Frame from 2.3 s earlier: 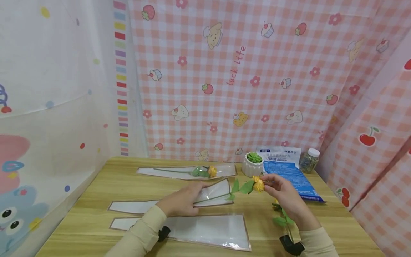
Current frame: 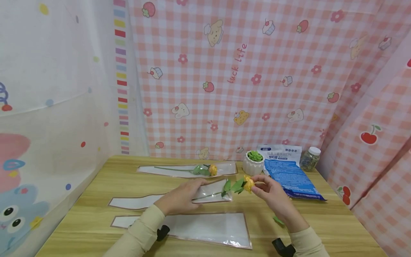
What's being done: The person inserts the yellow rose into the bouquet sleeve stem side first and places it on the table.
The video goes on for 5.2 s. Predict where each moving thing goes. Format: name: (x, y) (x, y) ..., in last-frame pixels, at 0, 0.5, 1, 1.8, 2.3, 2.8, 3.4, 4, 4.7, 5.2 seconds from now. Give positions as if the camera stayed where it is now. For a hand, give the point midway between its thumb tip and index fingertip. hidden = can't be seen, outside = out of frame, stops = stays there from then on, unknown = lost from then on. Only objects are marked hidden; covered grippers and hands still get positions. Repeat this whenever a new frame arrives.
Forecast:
yellow rose: (235, 188) (240, 187) (237, 188) (244, 187) (239, 184) (233, 183) (225, 188) (219, 191) (215, 192) (211, 192)
right hand: (248, 180) (254, 177) (249, 179) (258, 176) (253, 176) (248, 179) (241, 184) (236, 187) (233, 188) (230, 190)

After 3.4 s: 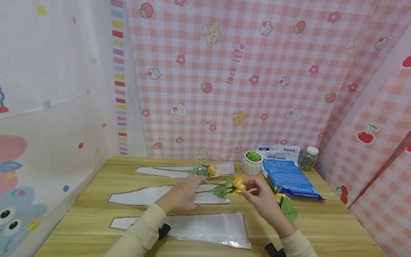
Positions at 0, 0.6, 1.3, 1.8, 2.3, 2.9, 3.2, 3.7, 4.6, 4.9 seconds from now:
yellow rose: (223, 188) (218, 191) (214, 193) (210, 193) (208, 193) (206, 196) (207, 199) (206, 201) (205, 195) (200, 192)
clear bouquet sleeve: (170, 194) (170, 196) (169, 198) (170, 198) (170, 197) (173, 197) (174, 197) (173, 199) (187, 196) (181, 194)
left hand: (202, 190) (203, 191) (204, 192) (204, 192) (206, 192) (209, 194) (211, 196) (211, 197) (170, 192) (163, 192)
right hand: (240, 184) (234, 187) (232, 188) (228, 190) (227, 187) (223, 190) (220, 193) (222, 197) (231, 185) (226, 183)

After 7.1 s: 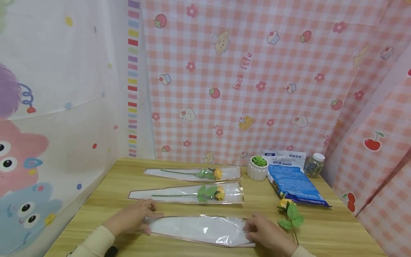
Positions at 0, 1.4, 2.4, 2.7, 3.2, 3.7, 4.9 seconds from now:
clear bouquet sleeve: (193, 229) (193, 226) (191, 222) (192, 220) (183, 216) (183, 239) (178, 236)
left hand: (160, 220) (158, 221) (212, 223) (218, 216) (217, 210) (223, 216) (219, 212)
right hand: (241, 229) (242, 210) (235, 210) (237, 205) (231, 215) (228, 220) (256, 209)

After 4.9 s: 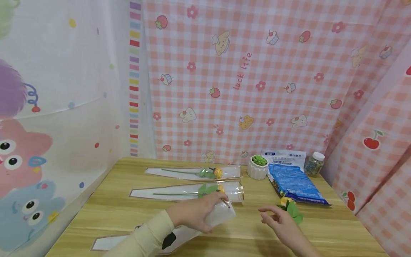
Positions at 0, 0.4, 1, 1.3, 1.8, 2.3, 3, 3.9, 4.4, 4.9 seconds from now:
yellow rose: (293, 212) (293, 212) (289, 216) (291, 216) (292, 214) (294, 208) (299, 196) (309, 186) (310, 186) (306, 181)
clear bouquet sleeve: (179, 233) (178, 226) (179, 223) (179, 224) (179, 225) (179, 226) stops
right hand: (256, 207) (286, 214) (284, 229) (287, 230) (289, 228) (290, 216) (292, 204) (300, 191) (299, 191) (294, 186)

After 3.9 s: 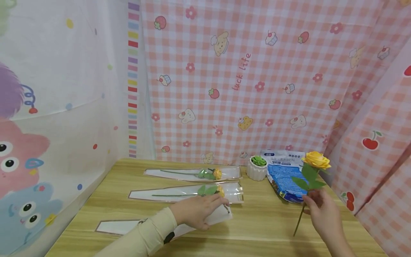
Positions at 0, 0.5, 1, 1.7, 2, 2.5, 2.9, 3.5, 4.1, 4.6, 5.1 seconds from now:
yellow rose: (308, 187) (309, 187) (306, 182) (298, 179) (294, 179) (285, 181) (275, 187) (274, 192) (264, 199) (259, 205) (260, 207)
left hand: (219, 211) (219, 212) (220, 213) (223, 215) (225, 216) (226, 216) (226, 216) (226, 214) (226, 211) (225, 207) (225, 203)
right hand: (300, 192) (298, 192) (293, 187) (285, 179) (280, 179) (272, 181) (264, 186) (256, 190) (249, 196) (250, 205) (251, 209)

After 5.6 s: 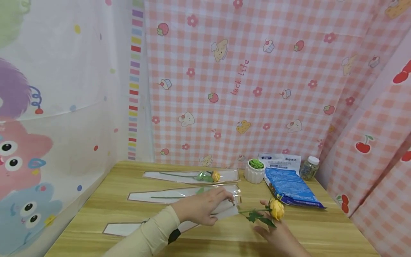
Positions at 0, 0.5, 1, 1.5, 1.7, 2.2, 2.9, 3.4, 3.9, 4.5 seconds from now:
yellow rose: (256, 211) (255, 212) (253, 209) (252, 211) (251, 211) (248, 210) (242, 210) (239, 209) (240, 209) (241, 206)
clear bouquet sleeve: (182, 226) (181, 226) (181, 226) (181, 226) (181, 226) (181, 226) (180, 224) (174, 218) (169, 203) (179, 194)
left hand: (224, 205) (223, 205) (223, 205) (222, 206) (222, 207) (222, 208) (222, 208) (221, 206) (224, 204) (201, 194)
right hand: (249, 217) (260, 216) (261, 209) (269, 198) (269, 198) (265, 199) (258, 197) (256, 199) (259, 205) (261, 204)

